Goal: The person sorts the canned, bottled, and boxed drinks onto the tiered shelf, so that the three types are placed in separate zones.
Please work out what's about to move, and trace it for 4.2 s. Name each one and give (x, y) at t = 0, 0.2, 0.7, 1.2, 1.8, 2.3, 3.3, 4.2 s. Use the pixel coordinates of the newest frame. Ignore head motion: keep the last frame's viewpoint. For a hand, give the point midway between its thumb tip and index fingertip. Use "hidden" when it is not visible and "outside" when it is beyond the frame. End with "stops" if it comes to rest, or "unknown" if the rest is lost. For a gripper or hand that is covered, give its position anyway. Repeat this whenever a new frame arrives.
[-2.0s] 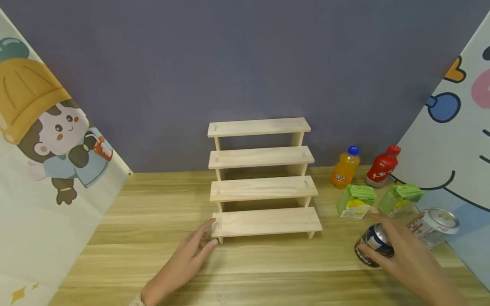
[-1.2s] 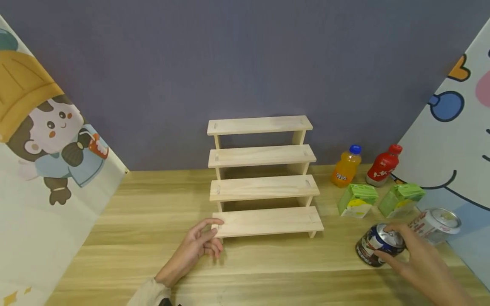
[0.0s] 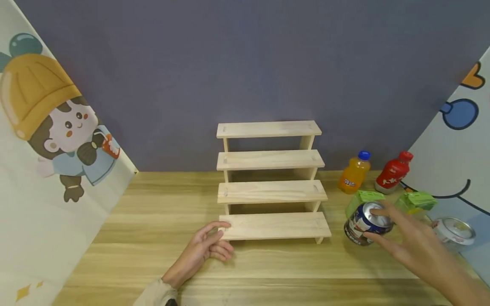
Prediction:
blue Pepsi can: (367, 224) (365, 218) (354, 203) (345, 192) (329, 175) (316, 157) (278, 121) (247, 110)
right hand: (376, 227) (372, 222) (360, 209) (349, 197) (332, 175) (316, 156) (277, 113) (240, 98)

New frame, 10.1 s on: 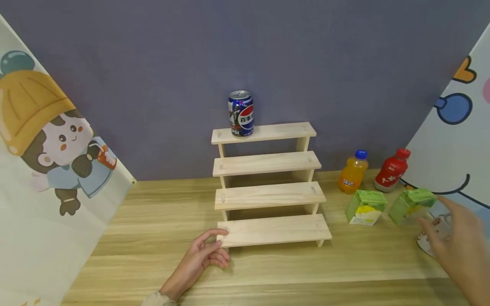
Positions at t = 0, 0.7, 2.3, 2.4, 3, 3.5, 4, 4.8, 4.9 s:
silver Diet Coke can: (436, 235) (443, 238) (433, 231) (429, 228) (419, 216) (416, 207) (401, 197) (390, 189) (390, 190)
right hand: (438, 207) (461, 225) (451, 220) (450, 223) (436, 212) (428, 204) (419, 196) (393, 186) (390, 184)

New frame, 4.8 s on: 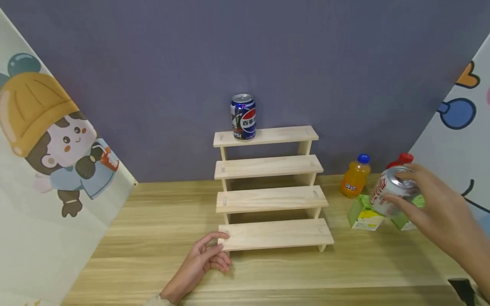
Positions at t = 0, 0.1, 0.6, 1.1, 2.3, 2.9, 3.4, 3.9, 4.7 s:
silver Diet Coke can: (394, 191) (391, 190) (376, 177) (354, 156) (320, 125) (301, 116) (295, 114) stops
right hand: (396, 190) (393, 188) (376, 175) (358, 153) (319, 117) (299, 105) (292, 100) (293, 100) (300, 102)

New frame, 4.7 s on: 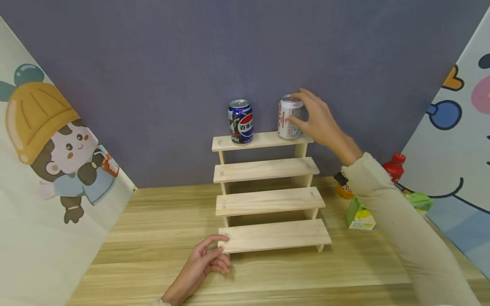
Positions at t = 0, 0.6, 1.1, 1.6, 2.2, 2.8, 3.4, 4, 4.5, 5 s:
right hand: (293, 106) (305, 114) (327, 135) (349, 167) (359, 191) (360, 204) stops

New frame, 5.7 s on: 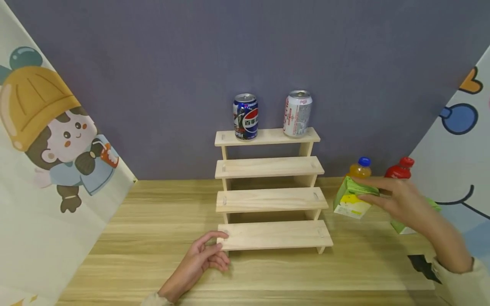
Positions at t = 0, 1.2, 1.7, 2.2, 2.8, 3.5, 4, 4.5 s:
green and yellow juice carton: (354, 198) (320, 166) (291, 154) (268, 150) (246, 153) stops
right hand: (361, 192) (323, 158) (292, 144) (268, 139) (242, 142) (244, 141) (262, 148) (280, 158)

